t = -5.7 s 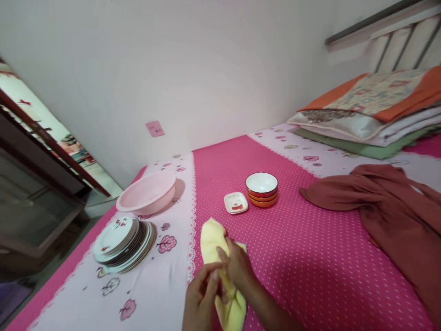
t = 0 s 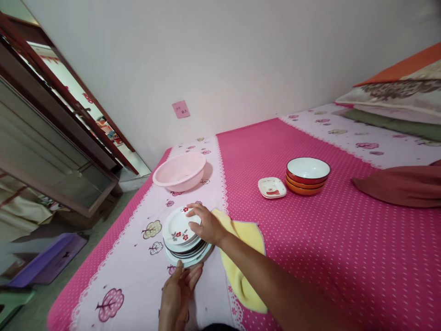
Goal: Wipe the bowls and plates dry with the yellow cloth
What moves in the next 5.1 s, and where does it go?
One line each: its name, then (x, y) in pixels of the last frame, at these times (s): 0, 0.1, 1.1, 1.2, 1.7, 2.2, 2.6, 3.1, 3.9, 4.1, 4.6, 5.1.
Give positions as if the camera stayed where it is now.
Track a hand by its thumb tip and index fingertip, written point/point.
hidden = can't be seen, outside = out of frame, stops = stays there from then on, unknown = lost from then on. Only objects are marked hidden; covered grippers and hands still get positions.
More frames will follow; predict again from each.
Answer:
yellow cloth: (245, 253) (245, 253) (259, 240) (262, 245) (247, 259) (263, 269) (264, 267) (266, 268) (267, 268) (267, 269) (267, 268) (270, 274)
small white plate with red flowers: (183, 225) (181, 226) (180, 226) (180, 226) (180, 226) (180, 226) (180, 226) (180, 225) (179, 226) (175, 227) (180, 214) (249, 223)
left hand: (184, 261)/(188, 261) (182, 261)/(186, 261) (177, 263)/(180, 271) (177, 264)/(180, 271) (178, 266)/(178, 271) (169, 269)/(170, 273) (164, 233)/(158, 248) (170, 227)/(161, 238) (167, 225)/(160, 234) (163, 224)/(155, 230) (168, 216)/(167, 215) (238, 216)/(240, 211)
right hand: (191, 225)/(186, 218) (188, 226)/(185, 218) (267, 228)/(258, 221) (267, 229)/(259, 221) (253, 238)/(247, 232) (253, 228)/(252, 227) (255, 227)/(253, 228) (255, 227)/(253, 228) (255, 227)/(253, 228) (255, 227)/(253, 228) (254, 226)/(253, 228) (251, 227)/(247, 218)

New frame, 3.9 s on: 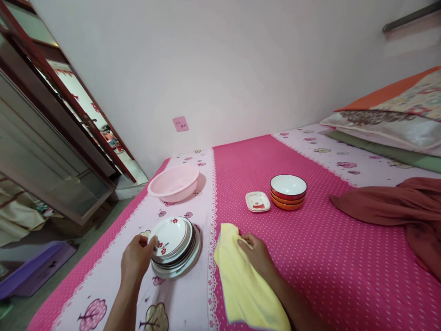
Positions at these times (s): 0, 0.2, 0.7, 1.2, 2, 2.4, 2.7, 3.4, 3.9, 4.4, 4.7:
yellow cloth: (245, 280) (245, 281) (245, 280) (246, 286) (250, 264) (242, 244) (224, 248) (231, 243) (238, 256) (236, 258) (232, 258)
small white plate with red flowers: (167, 236) (164, 237) (167, 225) (233, 236) (219, 232) (219, 232) (220, 233) (227, 237) (232, 239) (222, 234) (218, 233)
left hand: (156, 235)/(149, 243) (153, 233)/(145, 240) (157, 226)/(156, 225) (222, 229)/(226, 224) (199, 225)/(212, 215) (203, 227)/(212, 216) (205, 228)/(226, 220) (224, 239)/(228, 228) (221, 230)/(233, 223) (208, 229)/(219, 219) (202, 230)/(217, 220)
right hand: (239, 240)/(239, 241) (239, 240)/(239, 241) (239, 239)/(238, 241) (235, 240)/(234, 231) (256, 233)/(252, 229) (238, 225)/(237, 218) (220, 249)/(219, 224) (221, 242)/(214, 229) (237, 225)/(235, 212) (236, 229)/(236, 215) (232, 237)/(229, 223)

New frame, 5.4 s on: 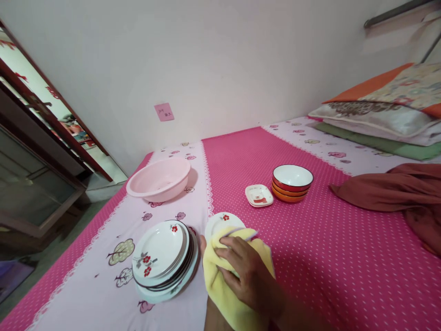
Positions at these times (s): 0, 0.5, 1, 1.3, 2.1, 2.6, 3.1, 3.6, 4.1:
yellow cloth: (234, 276) (249, 263) (252, 263) (250, 266) (239, 286) (249, 272) (243, 277) (253, 285) (258, 275)
small white plate with red flowers: (225, 235) (224, 237) (223, 240) (219, 238) (228, 235) (230, 239) (228, 239) (227, 238) (233, 243)
left hand: (211, 246)/(223, 234) (224, 238)/(239, 226) (203, 234)/(216, 220) (200, 235)/(213, 220) (206, 244)/(216, 241) (216, 234)/(237, 225) unknown
right hand: (225, 263)/(213, 253) (239, 233)/(230, 217) (243, 230)/(236, 216) (242, 238)/(231, 228) (225, 273)/(215, 263) (240, 238)/(233, 222) (231, 253)/(219, 244) (239, 263)/(228, 265) (248, 232)/(237, 213)

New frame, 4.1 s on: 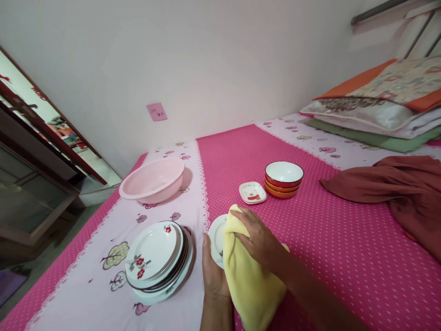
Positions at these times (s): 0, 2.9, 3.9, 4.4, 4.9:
yellow cloth: (251, 271) (254, 286) (250, 269) (260, 276) (253, 269)
left hand: (210, 233)/(234, 222) (243, 239)/(246, 234) (214, 233)/(229, 227) (235, 235)/(237, 232) (208, 231)/(207, 231)
right hand: (241, 230)/(230, 211) (239, 258)/(237, 244) (234, 232)/(231, 230) (249, 243)/(244, 241) (238, 240)/(233, 237)

